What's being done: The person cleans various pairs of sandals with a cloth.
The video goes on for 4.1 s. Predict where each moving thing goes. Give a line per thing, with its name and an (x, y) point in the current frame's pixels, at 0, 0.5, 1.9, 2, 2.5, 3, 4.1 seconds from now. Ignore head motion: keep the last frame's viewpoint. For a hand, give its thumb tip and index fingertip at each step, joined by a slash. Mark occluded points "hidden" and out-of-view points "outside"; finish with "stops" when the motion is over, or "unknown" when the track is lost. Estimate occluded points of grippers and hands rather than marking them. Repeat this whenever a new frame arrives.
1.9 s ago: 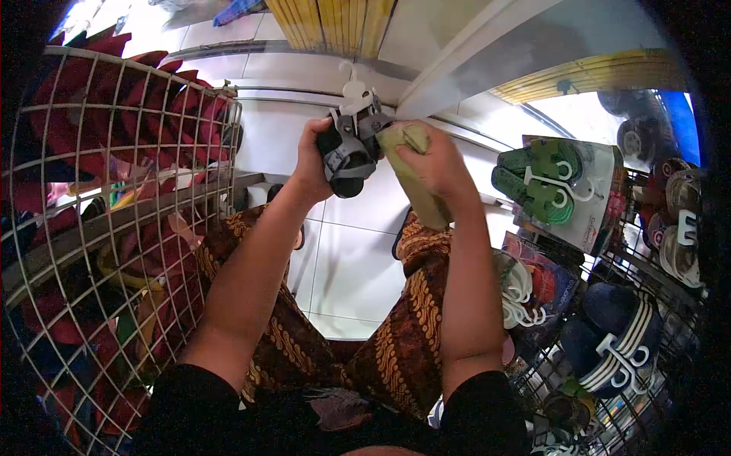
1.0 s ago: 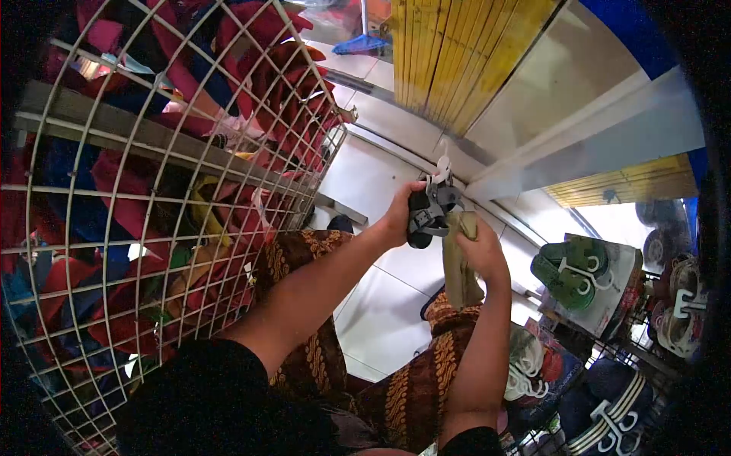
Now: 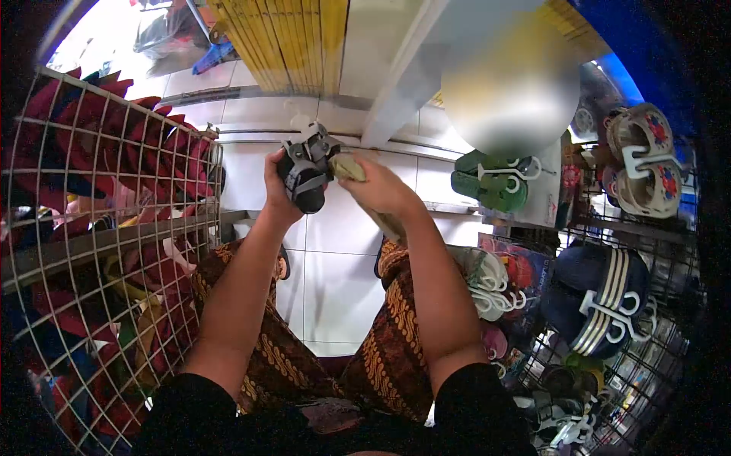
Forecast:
grey and black sandal pair on white hanger: (307, 166) (323, 269) (391, 385) (390, 383) (388, 378) (376, 392) (370, 389)
folded khaki cloth: (356, 182) (375, 289) (405, 435) (406, 431) (439, 437) (426, 414) (431, 412)
left hand: (280, 148)/(312, 148) (283, 249)/(336, 241) (359, 377)/(393, 369) (360, 376)/(392, 367) (360, 363)/(386, 361) (348, 373)/(394, 372) (344, 369)/(398, 366)
right hand: (340, 183)/(345, 158) (364, 313)/(374, 260) (407, 443)/(411, 430) (404, 438)/(411, 424) (431, 443)/(444, 431) (426, 420)/(438, 410) (436, 412)/(427, 402)

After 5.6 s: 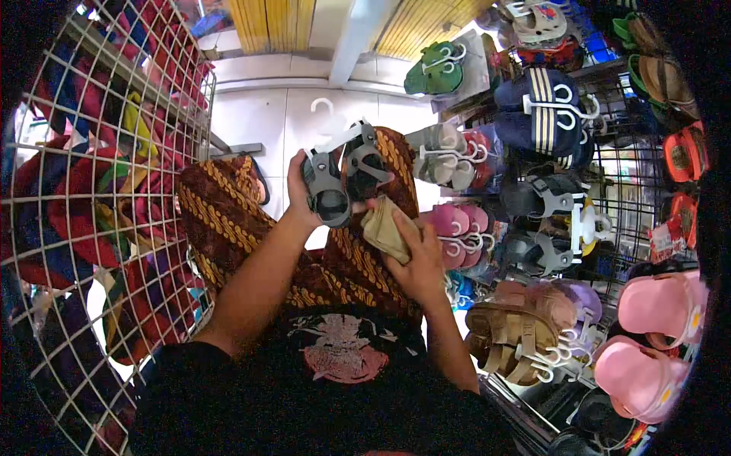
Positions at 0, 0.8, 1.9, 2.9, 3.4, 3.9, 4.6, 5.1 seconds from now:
grey and black sandal pair on white hanger: (345, 174) (344, 213) (337, 212) (369, 246) (363, 255) (361, 249) (352, 245) (343, 239)
folded khaki cloth: (387, 229) (382, 242) (414, 265) (451, 250) (411, 263) (441, 242) (440, 224) (427, 232)
left hand: (294, 151)/(348, 142) (333, 158)/(369, 161) (334, 159)/(359, 170) (397, 205)/(423, 225) (394, 215)/(416, 233) (389, 198)/(414, 211) (379, 195)/(406, 216) (353, 189)/(374, 200)
right hand: (393, 258)/(399, 214) (397, 267)/(393, 229) (417, 283)/(414, 249) (449, 266)/(457, 244) (420, 278)/(412, 245) (420, 253)/(406, 226) (429, 228)/(427, 205) (423, 243)/(409, 218)

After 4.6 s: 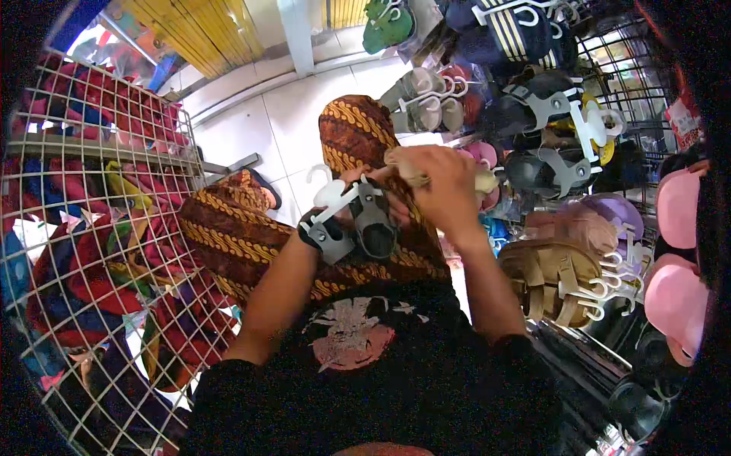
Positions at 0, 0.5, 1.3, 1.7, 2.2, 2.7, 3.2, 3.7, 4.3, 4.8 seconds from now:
grey and black sandal pair on white hanger: (348, 221) (346, 217) (314, 188) (326, 187) (323, 187) (326, 198) (333, 203) (325, 199) (327, 191) (332, 195)
folded khaki cloth: (425, 171) (410, 184) (399, 206) (419, 200) (387, 221) (417, 216) (394, 198) (408, 214) (421, 211) (421, 207)
left hand: (358, 162)/(395, 174) (339, 165)/(363, 169) (285, 151)/(318, 142) (291, 150)/(315, 131) (295, 159)/(314, 136) (315, 172)/(333, 145) (325, 180)/(335, 155) (318, 175)/(330, 155) (311, 165)/(328, 152) (311, 164)/(330, 155)
right hand: (415, 179)/(403, 156) (411, 197)/(384, 176) (402, 234)/(402, 181) (411, 217)/(415, 184) (384, 227)/(388, 206) (417, 182)/(400, 205) (388, 198)/(398, 178) (419, 171)/(376, 198) (449, 178)/(402, 165) (456, 173)/(400, 160)

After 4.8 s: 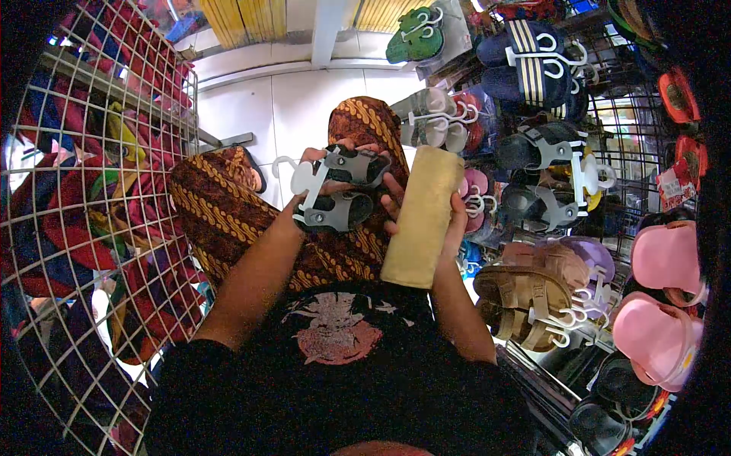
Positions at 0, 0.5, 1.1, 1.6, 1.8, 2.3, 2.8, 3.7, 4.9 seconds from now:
grey and black sandal pair on white hanger: (340, 188) (339, 190) (333, 178) (333, 189) (330, 189) (340, 188) (367, 211) (352, 206) (337, 221)
folded khaki cloth: (423, 217) (419, 200) (408, 197) (400, 205) (391, 206) (430, 227) (439, 228) (438, 216) (420, 222)
left hand: (326, 153)/(348, 149) (330, 152)/(354, 151) (311, 143)/(345, 136) (327, 147)/(357, 154) (324, 147)/(352, 148) (328, 151)/(358, 145) (371, 181)/(381, 167) (353, 180)/(369, 176) (355, 204)/(388, 194)
right hand: (462, 192)/(412, 169) (462, 178)/(404, 157) (414, 226)/(414, 181) (409, 230)/(401, 188) (400, 227)/(391, 186) (454, 211)/(409, 181) (443, 238)/(418, 195) (428, 222)/(434, 188) (412, 228)/(392, 203)

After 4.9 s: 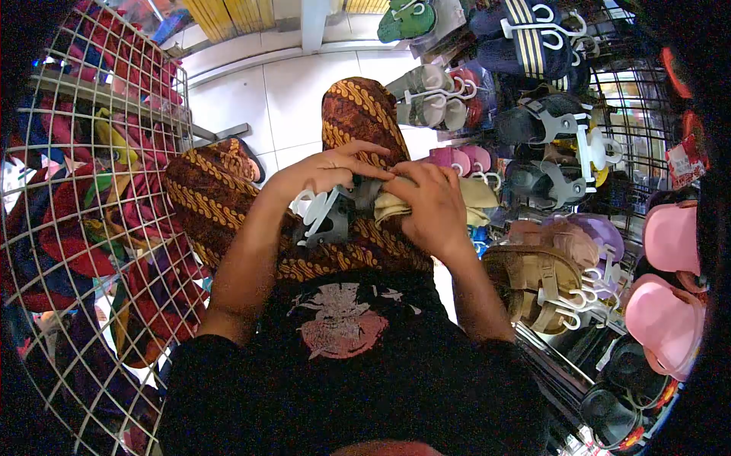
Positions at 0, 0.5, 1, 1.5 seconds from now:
left hand: (351, 187)/(386, 175) (343, 188)/(363, 185) (350, 186)/(365, 178) (344, 183)/(360, 176)
right hand: (413, 210)/(390, 184) (430, 217)/(400, 187) (432, 214)/(404, 184) (438, 222)/(412, 191)

